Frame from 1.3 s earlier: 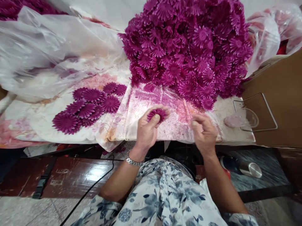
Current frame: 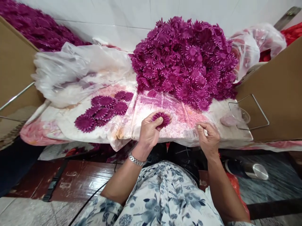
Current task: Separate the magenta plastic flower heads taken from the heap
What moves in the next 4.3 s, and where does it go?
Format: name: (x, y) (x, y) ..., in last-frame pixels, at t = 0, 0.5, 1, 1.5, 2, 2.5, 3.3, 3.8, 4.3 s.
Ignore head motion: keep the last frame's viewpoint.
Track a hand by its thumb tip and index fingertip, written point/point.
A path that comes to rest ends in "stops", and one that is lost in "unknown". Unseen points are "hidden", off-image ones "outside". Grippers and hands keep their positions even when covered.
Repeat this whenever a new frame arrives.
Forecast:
stack of magenta plastic flower heads: (161, 120) (173, 116) (174, 118) (177, 114) (177, 114) (170, 109) (178, 114) (179, 115) (181, 116)
left hand: (166, 118)/(163, 113) (179, 113)/(176, 109) (170, 111)/(178, 109) (177, 110)/(181, 109) (175, 111)/(177, 110) (170, 104)/(170, 105) (174, 110)/(178, 109) (180, 114)/(180, 122) (183, 118)/(184, 123)
right hand: (199, 127)/(196, 126) (186, 118)/(183, 116) (176, 119)/(177, 115) (181, 114)/(178, 114) (182, 115)/(178, 116) (200, 108)/(197, 103) (181, 116)/(182, 116) (181, 117)/(181, 116) (186, 116)/(183, 117)

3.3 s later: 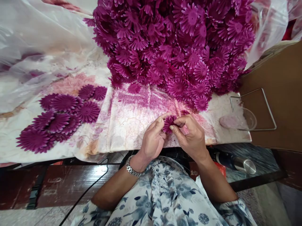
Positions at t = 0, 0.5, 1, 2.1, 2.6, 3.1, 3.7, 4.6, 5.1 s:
stack of magenta plastic flower heads: (169, 124) (171, 125) (174, 126) (172, 126) (170, 129) (169, 126) (168, 126) (168, 125) (173, 131)
left hand: (164, 118)/(170, 115) (172, 126)/(172, 135) (176, 130)/(177, 134) (171, 123)/(172, 122) (172, 129)/(170, 128) (171, 128)/(166, 129) (176, 131)/(178, 123) (178, 132)/(179, 124) (175, 131)/(179, 125)
right hand: (174, 126)/(174, 127) (174, 128)/(173, 126) (180, 126)/(176, 127) (172, 125)/(172, 119) (174, 132)/(175, 127) (176, 128)/(176, 121) (173, 126)/(170, 127) (174, 125)/(171, 126) (177, 125)/(176, 128)

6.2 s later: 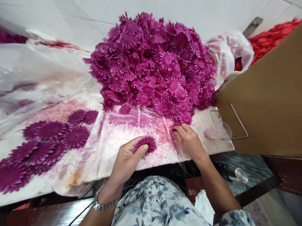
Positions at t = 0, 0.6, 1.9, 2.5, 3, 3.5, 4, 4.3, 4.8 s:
stack of magenta plastic flower heads: (146, 145) (150, 146) (150, 145) (145, 141) (149, 140) (151, 133) (158, 139) (162, 142) (153, 145)
magenta plastic flower head: (175, 129) (177, 128) (192, 118) hidden hidden hidden hidden hidden hidden
left hand: (149, 144)/(151, 142) (153, 146)/(155, 143) (154, 144)/(155, 142) (149, 139)/(150, 138) (153, 137)/(153, 137) (158, 131)/(157, 130) (168, 145)/(167, 142) (166, 142)/(166, 144) (155, 146)/(157, 146)
right hand: (177, 132)/(174, 128) (179, 130)/(176, 126) (195, 119)/(190, 116) (183, 83)/(185, 74) (183, 88)/(191, 68) (158, 134)/(159, 132) (164, 138)/(162, 140) (167, 137)/(164, 139) (182, 131)/(180, 132)

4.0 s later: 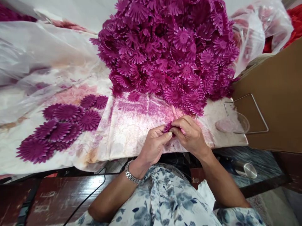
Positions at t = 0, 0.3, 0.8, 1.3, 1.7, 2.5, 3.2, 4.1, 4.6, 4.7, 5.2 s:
stack of magenta plastic flower heads: (168, 127) (171, 131) (162, 133) (169, 130) (172, 135) (166, 129) (173, 135) (170, 129) (170, 133) (171, 134) (167, 135)
magenta plastic flower head: hidden hidden (192, 121) (188, 119) (184, 118) stops
magenta plastic flower head: hidden hidden hidden hidden (175, 134) (191, 124) hidden hidden hidden hidden hidden
left hand: (178, 133)/(177, 131) (176, 131)/(176, 133) (165, 134)/(166, 134) (171, 132)/(170, 135) (173, 134)/(172, 143) (166, 128)/(167, 129) (174, 135)/(174, 140) (172, 130)/(171, 132) (173, 136)/(171, 142) (174, 137)/(172, 143) (169, 134)/(168, 137)
right hand: (174, 127)/(171, 128) (177, 126)/(174, 128) (193, 120)/(191, 122) (177, 132)/(175, 129) (177, 131)/(175, 134) (198, 121)/(195, 117) (180, 130)/(177, 132) (176, 134)/(174, 127) (173, 136)/(171, 134) (174, 135)/(172, 135) (203, 120)/(200, 119)

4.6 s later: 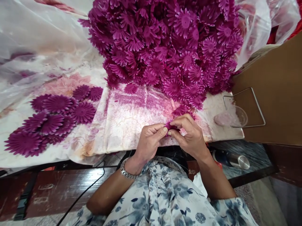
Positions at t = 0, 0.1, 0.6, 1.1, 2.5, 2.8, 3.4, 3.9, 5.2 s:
stack of magenta plastic flower heads: (168, 126) (169, 126) (166, 128) (170, 124) (176, 120) (182, 118) (178, 116) (172, 105) (165, 128)
left hand: (172, 129)/(170, 135) (173, 130)/(171, 136) (168, 127)/(166, 130) (168, 124)/(168, 129) (178, 119)/(178, 124) (184, 118)/(184, 123) (176, 115)/(172, 119) (165, 105)/(182, 112) (169, 130)/(167, 128)
right hand: (171, 129)/(170, 127) (172, 128)/(171, 128) (202, 113)/(199, 112) (185, 122)/(183, 117) (196, 111)/(192, 103) (201, 112)/(197, 103) (228, 120)/(229, 116) (162, 149)/(159, 130) (171, 123)/(169, 125)

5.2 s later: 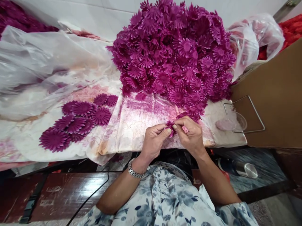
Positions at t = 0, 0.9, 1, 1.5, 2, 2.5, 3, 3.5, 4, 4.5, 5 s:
stack of magenta plastic flower heads: (170, 128) (173, 127) (172, 126) (169, 126) (167, 122) (165, 121) (163, 119) (168, 123) (172, 128) (175, 134) (170, 131)
magenta plastic flower head: hidden hidden hidden hidden hidden hidden hidden hidden hidden (181, 124) (193, 117)
left hand: (174, 130)/(173, 129) (171, 127)/(171, 127) (171, 127)/(171, 127) (168, 126)/(168, 126) (167, 122)/(167, 123) (165, 121)/(165, 123) (163, 119)/(160, 121) (173, 126)/(172, 125) (173, 127)/(173, 131) (174, 132)/(172, 139) (171, 130)/(170, 134)
right hand: (176, 124)/(174, 126) (187, 118)/(191, 104) (184, 120)/(187, 105) (194, 115)/(188, 111) (217, 75)/(214, 71) (191, 71)/(197, 50) (187, 87)/(182, 88) (172, 125)/(172, 125) (179, 123)/(177, 125) (187, 122)/(183, 125) (197, 118)/(192, 116)

